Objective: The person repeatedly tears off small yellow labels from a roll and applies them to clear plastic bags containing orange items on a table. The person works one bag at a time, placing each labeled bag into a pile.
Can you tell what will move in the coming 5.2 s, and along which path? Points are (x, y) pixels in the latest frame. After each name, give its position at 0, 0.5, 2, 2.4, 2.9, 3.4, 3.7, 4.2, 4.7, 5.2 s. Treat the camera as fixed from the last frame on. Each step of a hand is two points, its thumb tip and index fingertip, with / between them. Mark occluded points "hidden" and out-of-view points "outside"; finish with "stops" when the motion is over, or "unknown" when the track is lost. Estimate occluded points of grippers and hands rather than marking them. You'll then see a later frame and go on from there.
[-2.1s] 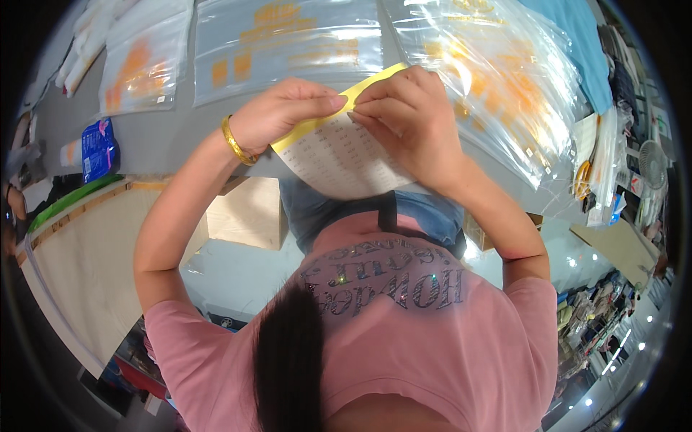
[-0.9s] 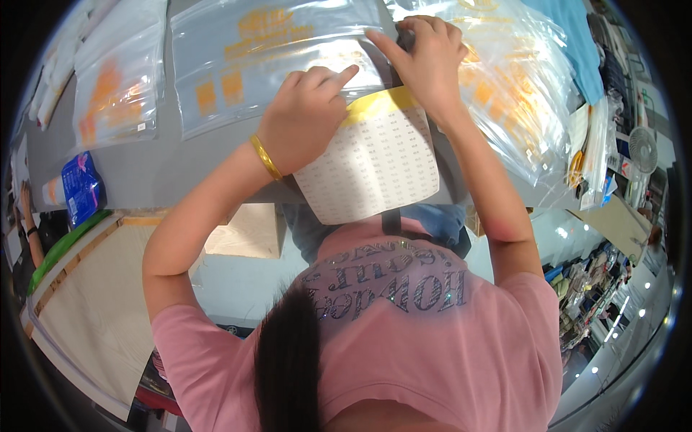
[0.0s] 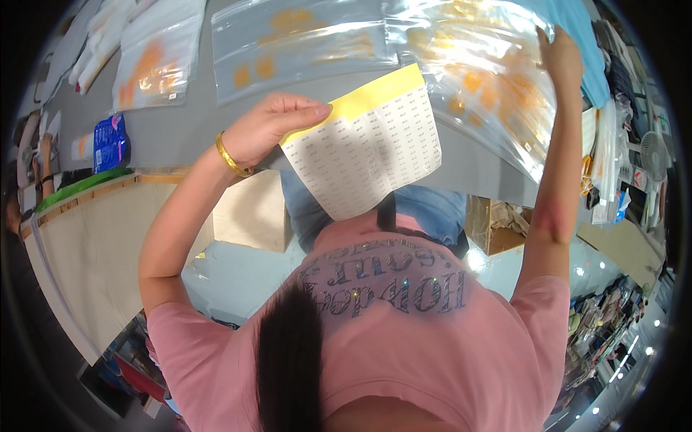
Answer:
white label sheet with yellow backing: (364, 140) (352, 142) (374, 140) (371, 155) (365, 158) (349, 151) (348, 149) (356, 135) (355, 126) (355, 143)
clear plastic bag with orange print: (299, 49) (299, 49) (299, 49) (287, 49) (469, 64) (439, 45) stops
left hand: (328, 109)/(336, 125) (341, 94)/(350, 113) (342, 101)/(339, 97) (326, 131)/(322, 132) (323, 109)/(335, 123) (320, 92)/(338, 109) (327, 92)/(339, 108) (337, 78)/(354, 78) (333, 67)/(353, 70) (326, 95)/(337, 86)
right hand: (533, 16)/(540, 12) (362, 110)/(363, 96) (376, 47)/(395, 37) (364, 16)/(374, 20) (504, 35)/(509, 22) (350, 113)/(353, 98) (349, 119)/(355, 110) (357, 96)/(360, 78) (353, 95)/(357, 89) (364, 76)/(363, 75)

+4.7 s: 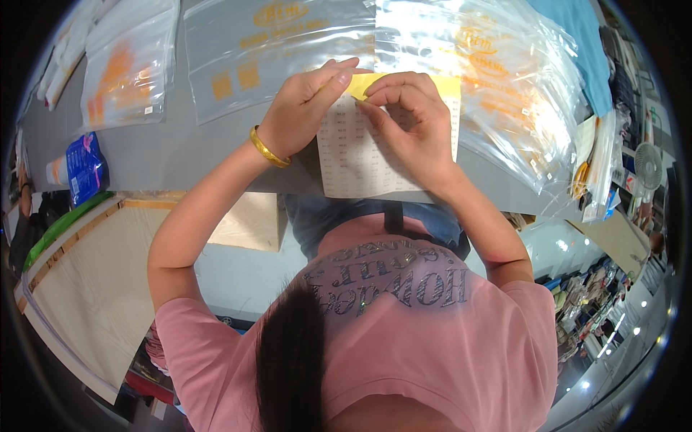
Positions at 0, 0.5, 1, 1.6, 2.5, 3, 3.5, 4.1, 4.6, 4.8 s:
white label sheet with yellow backing: (370, 146) (368, 163) (373, 180) (377, 176) (376, 164) (371, 168) (373, 171) (367, 174) (395, 154) (384, 201)
clear plastic bag with orange print: (279, 50) (279, 50) (279, 50) (279, 50) (275, 38) (284, 39) (249, 12) (483, 57) (551, 146) (551, 146)
left hand: (345, 77)/(365, 77) (335, 108)/(346, 95) (333, 133)/(330, 126) (340, 127)/(335, 123) (338, 120)/(327, 119) (331, 124)/(319, 124) (330, 128)/(316, 130) (321, 132)/(317, 124) (329, 98)/(340, 124) (342, 104)/(356, 130)
right hand: (368, 110)/(373, 105) (382, 89)/(379, 86) (383, 72)/(384, 70) (367, 52)/(386, 41) outside outside outside (552, 12)/(565, 17) (434, 94)/(434, 60) (370, 144)/(375, 129)

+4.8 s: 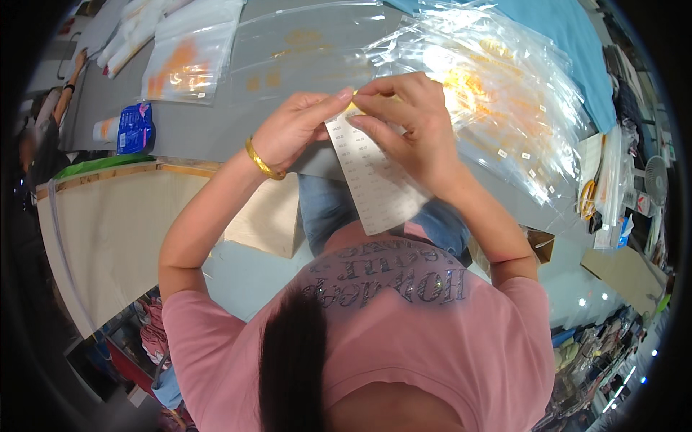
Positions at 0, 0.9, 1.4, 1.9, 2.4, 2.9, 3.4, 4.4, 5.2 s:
white label sheet with yellow backing: (376, 173) (395, 157) (390, 173) (392, 173) (347, 161) (389, 84) (600, 138) (607, 152) (607, 152)
clear plastic bag with orange print: (305, 56) (305, 56) (305, 56) (305, 56) (342, 35) (526, 103) hidden hidden hidden
pile of clear printed plastic bags: (492, 99) (492, 99) (492, 99) (492, 99) (492, 99) (492, 99) (492, 99) (505, 92) (485, 89)
left hand: (346, 91)/(359, 118) (353, 115)/(344, 114) (352, 133)/(341, 129) (352, 127)/(346, 123) (279, 134)/(285, 136) (311, 16)/(320, 34) (379, 58)/(342, 38) (462, 64)/(449, 50) (445, 66)/(444, 71)
right hand: (365, 122)/(368, 109) (411, 71)/(411, 69) (374, 84)/(380, 85) (383, 74)/(399, 66) outside (545, 63)/(560, 46) (618, 172)/(613, 167) (537, 127)/(560, 130) (529, 97)/(533, 92)

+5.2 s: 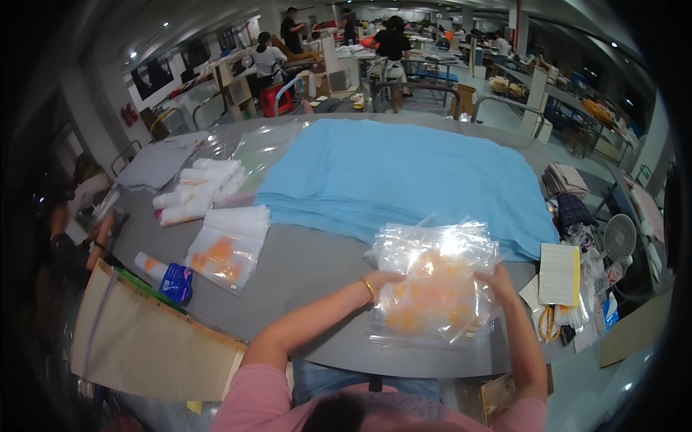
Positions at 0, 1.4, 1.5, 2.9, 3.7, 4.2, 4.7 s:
pile of clear printed plastic bags: (435, 285) (215, 219) (206, 216) (158, 217) hidden hidden hidden
left hand: (403, 277)/(405, 280) (226, 283)/(226, 273) (238, 291)/(231, 277) (249, 309)/(224, 286) (262, 301)/(236, 273) (271, 316)/(261, 291) (356, 299)/(358, 273)
right hand: (474, 275)/(480, 268) (269, 208)/(263, 208) (252, 203)/(247, 200) (167, 245)/(171, 232) (626, 267)/(633, 276) (625, 262)/(630, 264) (641, 235)/(646, 233)

